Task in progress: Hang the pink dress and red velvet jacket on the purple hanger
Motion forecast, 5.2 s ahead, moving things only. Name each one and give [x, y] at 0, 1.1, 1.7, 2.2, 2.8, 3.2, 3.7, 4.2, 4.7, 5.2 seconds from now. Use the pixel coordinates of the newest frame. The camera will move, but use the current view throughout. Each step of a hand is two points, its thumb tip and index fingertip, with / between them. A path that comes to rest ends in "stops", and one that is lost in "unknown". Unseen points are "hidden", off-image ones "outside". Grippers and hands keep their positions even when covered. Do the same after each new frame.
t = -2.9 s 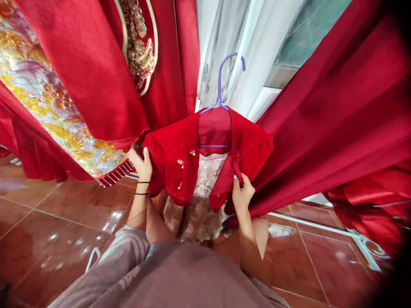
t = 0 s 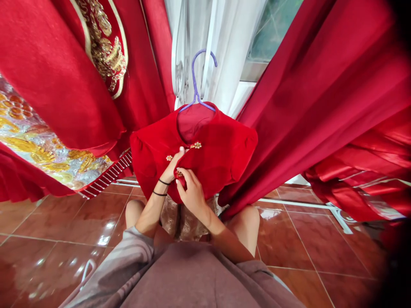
red velvet jacket: [199, 154] [193, 153] [190, 158] [188, 152] [191, 154] [191, 151] [192, 154] [190, 152] [191, 152] [192, 156]
right hand: [181, 181]/[176, 171] [213, 102]/[216, 112] [213, 125]/[217, 113] [211, 109]/[216, 122] [204, 134]/[216, 118] [204, 169]/[199, 166] [178, 191]/[173, 186] unknown

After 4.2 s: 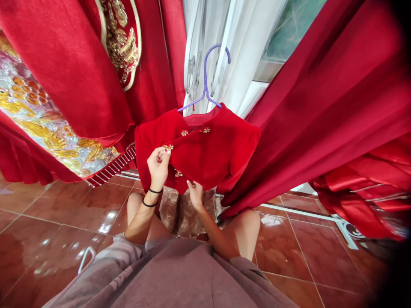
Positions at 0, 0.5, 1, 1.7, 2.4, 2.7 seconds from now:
left hand: [171, 151]/[167, 150] [170, 147]/[166, 145] [174, 150]/[176, 148] [186, 122]/[189, 125] [209, 172]/[203, 158] [180, 151]/[179, 148]

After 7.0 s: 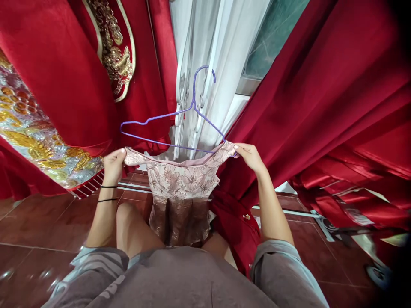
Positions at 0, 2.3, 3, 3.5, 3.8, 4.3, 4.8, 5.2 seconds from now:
pink dress: [182, 195] [186, 212] [186, 210] [185, 212] [184, 210] [183, 208] [179, 205] [183, 204]
left hand: [126, 149]/[129, 151] [180, 216]/[180, 227] [160, 197]/[160, 193] [156, 204]/[155, 204] [153, 196]/[151, 192] [152, 190]/[151, 181] [144, 160]/[142, 159] [148, 154]/[141, 159]
right hand: [233, 146]/[228, 147] [216, 182]/[210, 174] [236, 183]/[230, 175] [233, 183]/[226, 176] [232, 184]/[225, 176] [238, 184]/[229, 177] [232, 188]/[230, 177] [231, 186]/[233, 172]

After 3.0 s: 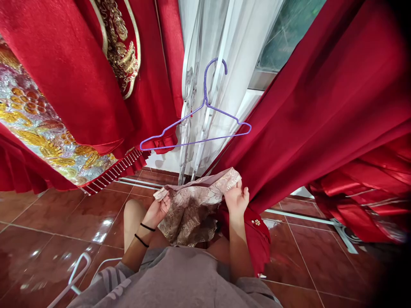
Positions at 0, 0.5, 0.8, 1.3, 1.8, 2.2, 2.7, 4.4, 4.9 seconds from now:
pink dress: [191, 211] [190, 213] [189, 211] [187, 209] [183, 207] [188, 206] [194, 202] [189, 197] [187, 192]
left hand: [165, 196]/[165, 192] [161, 203]/[160, 202] [158, 196]/[156, 191] [157, 190]/[156, 180] [149, 159]/[147, 158] [152, 154]/[146, 158] [151, 151]/[143, 152] [148, 133]/[145, 122] [150, 142]/[139, 131]
right hand: [244, 185]/[238, 177] [241, 185]/[234, 178] [240, 186]/[233, 178] [247, 187]/[237, 179] [240, 191]/[239, 179] [239, 189]/[241, 173] [255, 165]/[258, 159] [253, 160]/[259, 147] unknown

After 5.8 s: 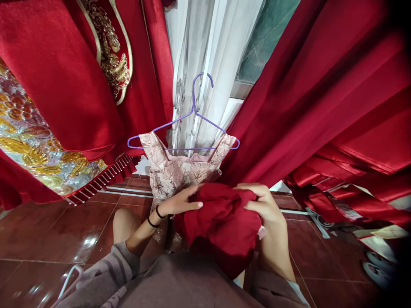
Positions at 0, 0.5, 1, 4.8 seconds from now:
red velvet jacket: [222, 224] [198, 188] [209, 180] [178, 205]
left hand: [202, 203]/[207, 186] [183, 174]/[181, 171] [189, 183]/[188, 162] [158, 183]/[157, 184]
right hand: [239, 203]/[229, 193] [242, 163]/[227, 155] [257, 139]/[247, 138] [201, 187]/[204, 183]

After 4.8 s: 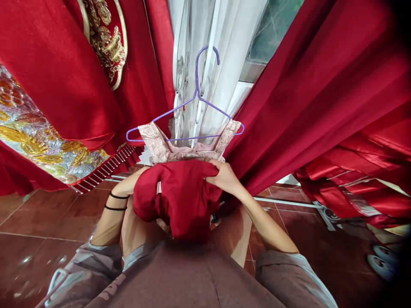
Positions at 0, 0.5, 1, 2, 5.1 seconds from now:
red velvet jacket: [180, 195] [197, 177] [180, 189] [161, 175] [219, 180]
left hand: [160, 174]/[158, 174] [175, 168]/[180, 156] [145, 144]/[150, 140] [142, 133]/[145, 117] [147, 167]/[148, 167]
right hand: [204, 178]/[207, 174] [223, 154]/[246, 126] [208, 211]/[206, 205] [152, 209]/[167, 203] unknown

